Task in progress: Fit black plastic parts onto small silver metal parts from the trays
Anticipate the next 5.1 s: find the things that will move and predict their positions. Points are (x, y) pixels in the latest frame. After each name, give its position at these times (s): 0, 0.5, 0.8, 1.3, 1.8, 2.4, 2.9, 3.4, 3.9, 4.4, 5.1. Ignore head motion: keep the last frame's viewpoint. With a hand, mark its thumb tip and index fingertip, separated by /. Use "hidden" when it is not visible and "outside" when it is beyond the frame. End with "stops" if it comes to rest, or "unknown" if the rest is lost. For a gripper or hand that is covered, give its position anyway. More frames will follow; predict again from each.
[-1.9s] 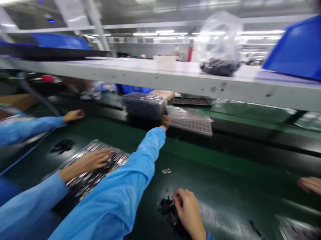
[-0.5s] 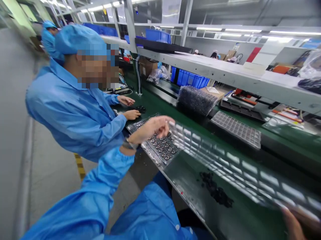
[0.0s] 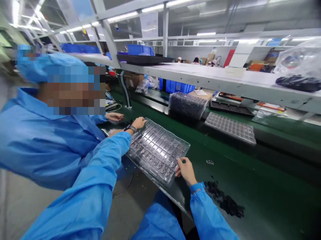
clear plastic compartment tray: (157, 149) (161, 151) (160, 149) (166, 145) stops
small silver metal part: (210, 162) (210, 162) (210, 162) (210, 162) (210, 162) (210, 162) (209, 160) (215, 157) (228, 172) (228, 172) (179, 162)
right hand: (177, 157)/(179, 158) (178, 159)/(186, 156) (175, 160)/(182, 157) (222, 178)/(221, 178) (219, 186)/(219, 186) (217, 181)/(217, 180) (232, 178)/(230, 177) (235, 175)/(234, 175) (232, 174)/(232, 176) (232, 174)/(231, 177) (228, 175)/(227, 177)

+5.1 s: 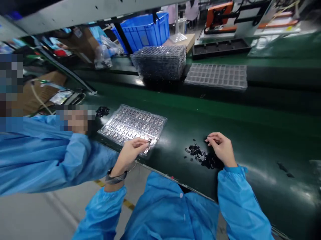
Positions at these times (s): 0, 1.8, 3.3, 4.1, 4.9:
small silver metal part: hidden (161, 84) (207, 133) (208, 135) (210, 137)
left hand: (153, 146)/(151, 144) (162, 83)/(160, 82) (207, 133)/(204, 133) (209, 136)/(206, 135) (210, 137)/(207, 136)

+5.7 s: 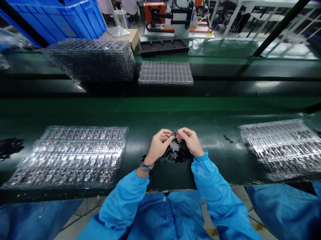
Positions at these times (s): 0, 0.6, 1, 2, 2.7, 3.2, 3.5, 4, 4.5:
small silver metal part: (175, 134) (128, 154) (95, 178) hidden hidden hidden hidden hidden hidden
small silver metal part: hidden hidden hidden hidden hidden (186, 93) (180, 97) (169, 127) (173, 130)
small black plastic part: hidden hidden hidden hidden hidden hidden (192, 124) (179, 130) (177, 132)
left hand: (175, 137)/(172, 135) (129, 162)/(128, 157) (96, 180)/(93, 181) (160, 130)/(157, 131) (191, 96)/(188, 94) (187, 95)/(184, 94) (180, 100)/(176, 99) (170, 131)/(168, 127) (173, 134)/(171, 131)
right hand: (177, 131)/(177, 136) (176, 134)/(176, 133) (174, 137)/(173, 137) (160, 144)/(160, 143) (174, 130)/(176, 131) (198, 122)/(194, 121) (193, 125)/(193, 123) (179, 132)/(181, 129) (177, 132)/(180, 130)

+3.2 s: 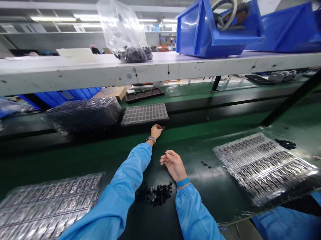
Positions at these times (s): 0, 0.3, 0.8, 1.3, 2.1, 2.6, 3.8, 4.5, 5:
small silver metal part: (164, 127) (155, 132) (143, 164) (149, 167) (150, 169) (150, 171) (114, 205) outside outside
small black plastic part: hidden (162, 157) (153, 165) (152, 168) (152, 169) (152, 169) (112, 208) hidden hidden
left hand: (164, 129)/(161, 128) (155, 135)/(152, 135) (143, 168)/(144, 164) (148, 171)/(147, 168) (150, 173)/(151, 170) (149, 174)/(151, 170) (103, 220)/(117, 198) outside outside
right hand: (167, 154)/(166, 154) (163, 159)/(164, 156) (153, 167)/(156, 164) stops

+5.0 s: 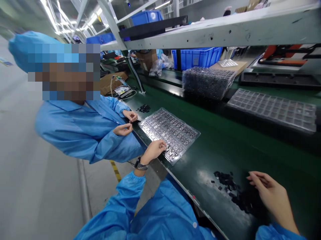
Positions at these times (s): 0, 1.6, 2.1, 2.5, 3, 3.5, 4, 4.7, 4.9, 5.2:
small silver metal part: hidden hidden hidden hidden (253, 126) (242, 153) (247, 160) (247, 167) (248, 166) (250, 169)
small black plastic part: hidden hidden hidden hidden hidden (246, 175) (249, 171) (249, 172) (250, 173) (253, 173)
left hand: (166, 148)/(166, 147) (280, 154)/(280, 156) outside/(307, 142) (317, 148)/(312, 143) (258, 130)/(259, 132) (243, 155)/(243, 155) (247, 166)/(245, 162) (252, 173)/(248, 167) (250, 173)/(247, 166) (251, 176)/(249, 170)
right hand: (250, 174)/(250, 175) (233, 185)/(231, 180) unknown

